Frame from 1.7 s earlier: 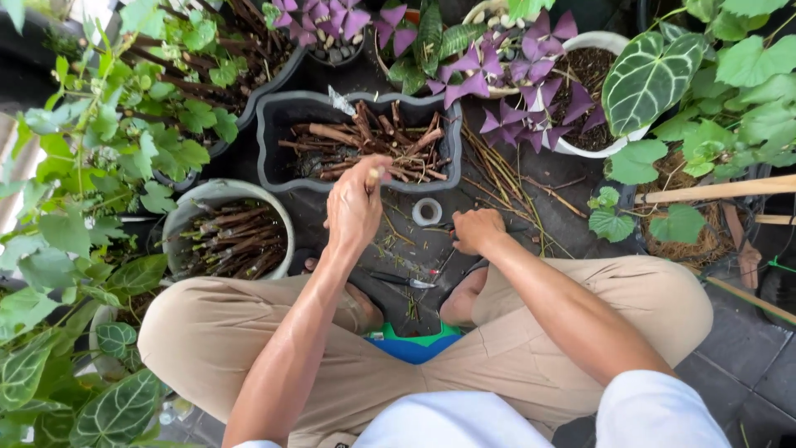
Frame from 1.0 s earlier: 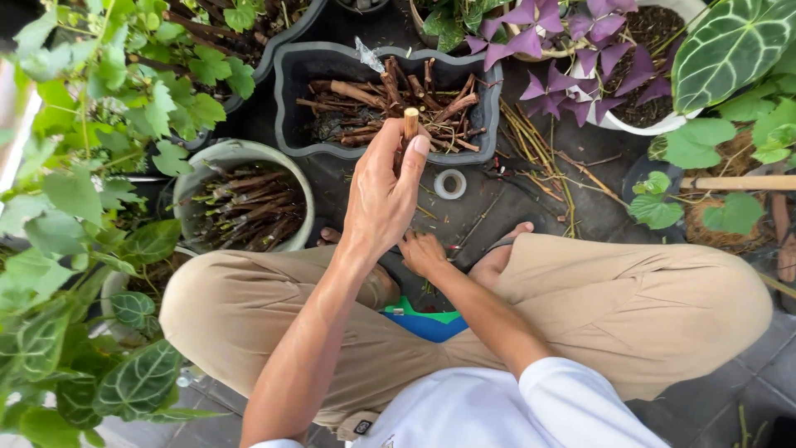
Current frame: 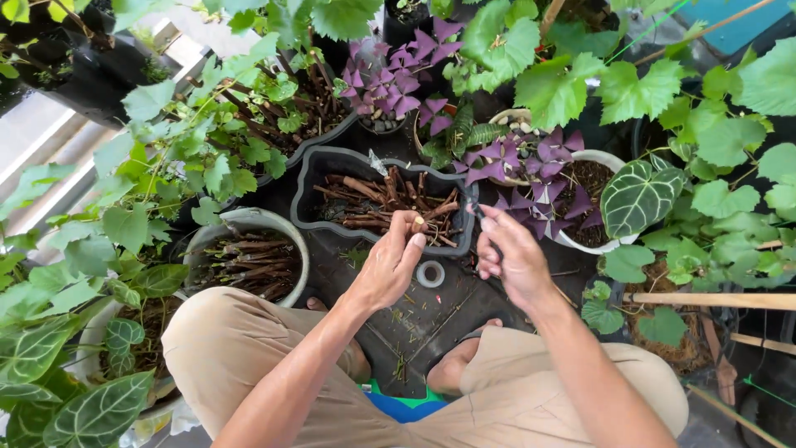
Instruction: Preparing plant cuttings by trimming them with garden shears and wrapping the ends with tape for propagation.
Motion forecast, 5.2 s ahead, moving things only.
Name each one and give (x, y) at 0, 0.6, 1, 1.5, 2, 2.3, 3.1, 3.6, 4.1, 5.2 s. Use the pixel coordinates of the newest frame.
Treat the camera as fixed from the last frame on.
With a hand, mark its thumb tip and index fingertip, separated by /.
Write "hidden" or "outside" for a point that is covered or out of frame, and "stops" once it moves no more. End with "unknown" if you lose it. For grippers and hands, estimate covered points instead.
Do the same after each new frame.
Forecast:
brown woody cutting: (417, 225) (419, 227) (415, 223) (408, 217) (416, 234) (419, 234) (420, 236) (419, 238) (419, 240) (425, 239)
small black-handled knife: (484, 224) (459, 236) (431, 252) (404, 261) (382, 270) (385, 265) (384, 272) (374, 276) (369, 280) (376, 273)
left hand: (417, 238)/(421, 229) (431, 241)/(443, 234) (429, 240)/(441, 229) (424, 236)/(436, 224) (427, 236)/(427, 226) (427, 239)/(421, 230) (416, 238)/(420, 227) (416, 237)/(417, 233) (417, 240)/(420, 242) (426, 241)/(421, 242)
right hand: (486, 224)/(472, 207) (468, 249)/(456, 220) (461, 243)/(440, 228) (457, 246)/(440, 223) (447, 256)/(429, 234) (445, 255)/(429, 233) (447, 255)/(428, 232) (449, 258)/(430, 235) (444, 259)/(427, 238) (450, 257)/(430, 231)

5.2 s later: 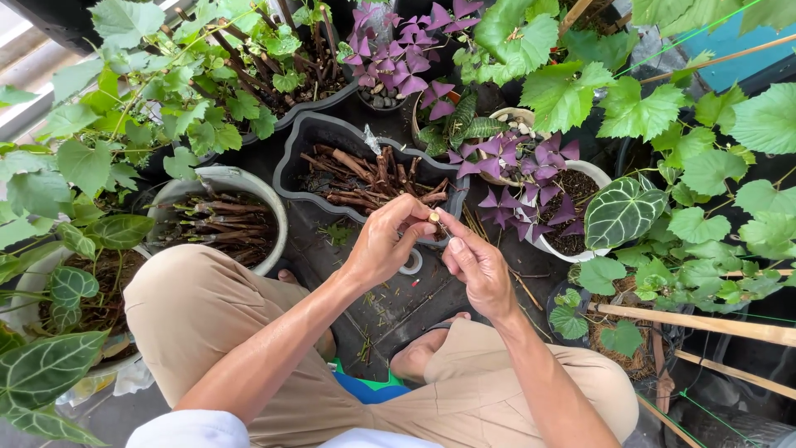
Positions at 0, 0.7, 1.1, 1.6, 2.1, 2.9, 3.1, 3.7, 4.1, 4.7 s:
brown woody cutting: (434, 220) (435, 207) (428, 217) (429, 219) (430, 220) (432, 205) (436, 207) (431, 199) (428, 196) (421, 194)

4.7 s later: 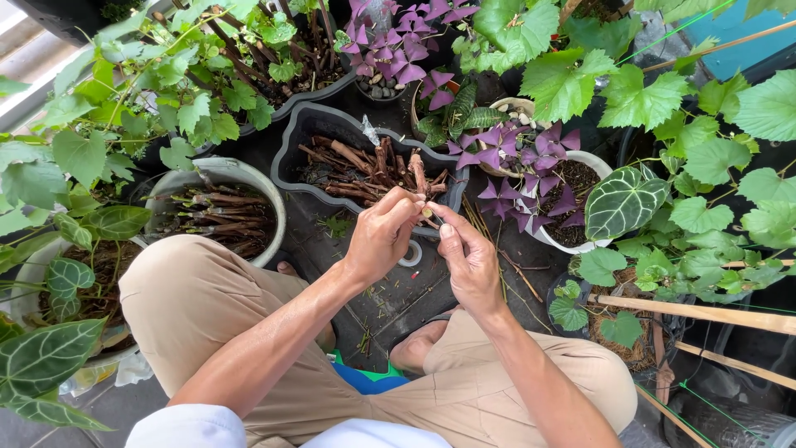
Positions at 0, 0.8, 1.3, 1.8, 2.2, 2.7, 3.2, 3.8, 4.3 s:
brown woody cutting: (420, 185) (444, 193) (429, 183) (425, 176) (435, 186) (434, 205) (415, 241) (417, 278) (414, 281)
small black-handled knife: (442, 230) (453, 261) (443, 234) (441, 234) (450, 260) (454, 260) (474, 238) (449, 238) (448, 240)
left hand: (424, 209)/(419, 213) (428, 211)/(421, 215) (425, 209)/(419, 212) (422, 209)/(422, 210) (424, 211)/(420, 212) (424, 209)/(422, 204) (417, 212)/(431, 209) (426, 230)/(432, 254) (428, 232)/(432, 256)
right hand: (447, 230)/(432, 208) (453, 228)/(436, 205) (446, 232)/(429, 204) (442, 231)/(430, 209) (448, 228)/(433, 204) (458, 230)/(436, 208) (483, 221)/(458, 206) (448, 239)/(434, 208) (447, 241)/(432, 209)

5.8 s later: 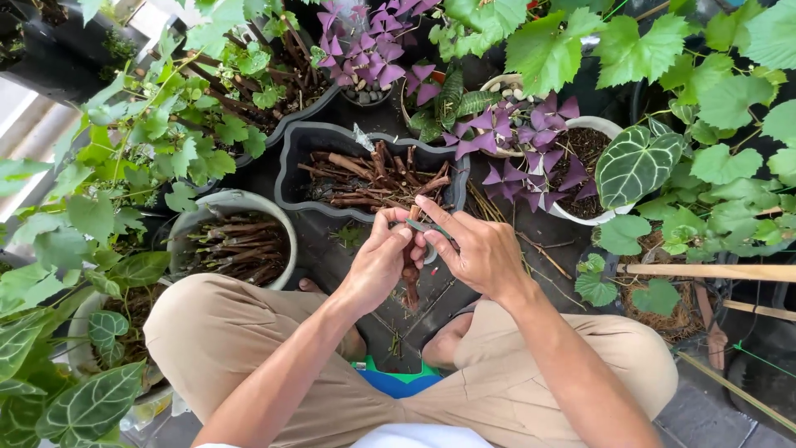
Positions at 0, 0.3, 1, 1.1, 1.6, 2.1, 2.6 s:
brown woody cutting: (410, 259) (410, 266) (407, 263) (399, 267) (406, 275) (402, 278) (402, 281)
small black-handled knife: (433, 231) (430, 231) (449, 205) (455, 205) (430, 238) (426, 238) (424, 228)
left hand: (405, 232)/(408, 216) (405, 229)/(408, 216) (407, 233)/(409, 219) (408, 228)/(405, 218) (413, 236)/(425, 249) (411, 235)/(421, 255) (406, 228)/(417, 247)
right hand: (430, 234)/(417, 197) (431, 231)/(415, 200) (452, 205)/(436, 188) (458, 206)/(441, 189) (428, 241)/(413, 216) (425, 240)/(411, 214) (430, 228)/(412, 198)

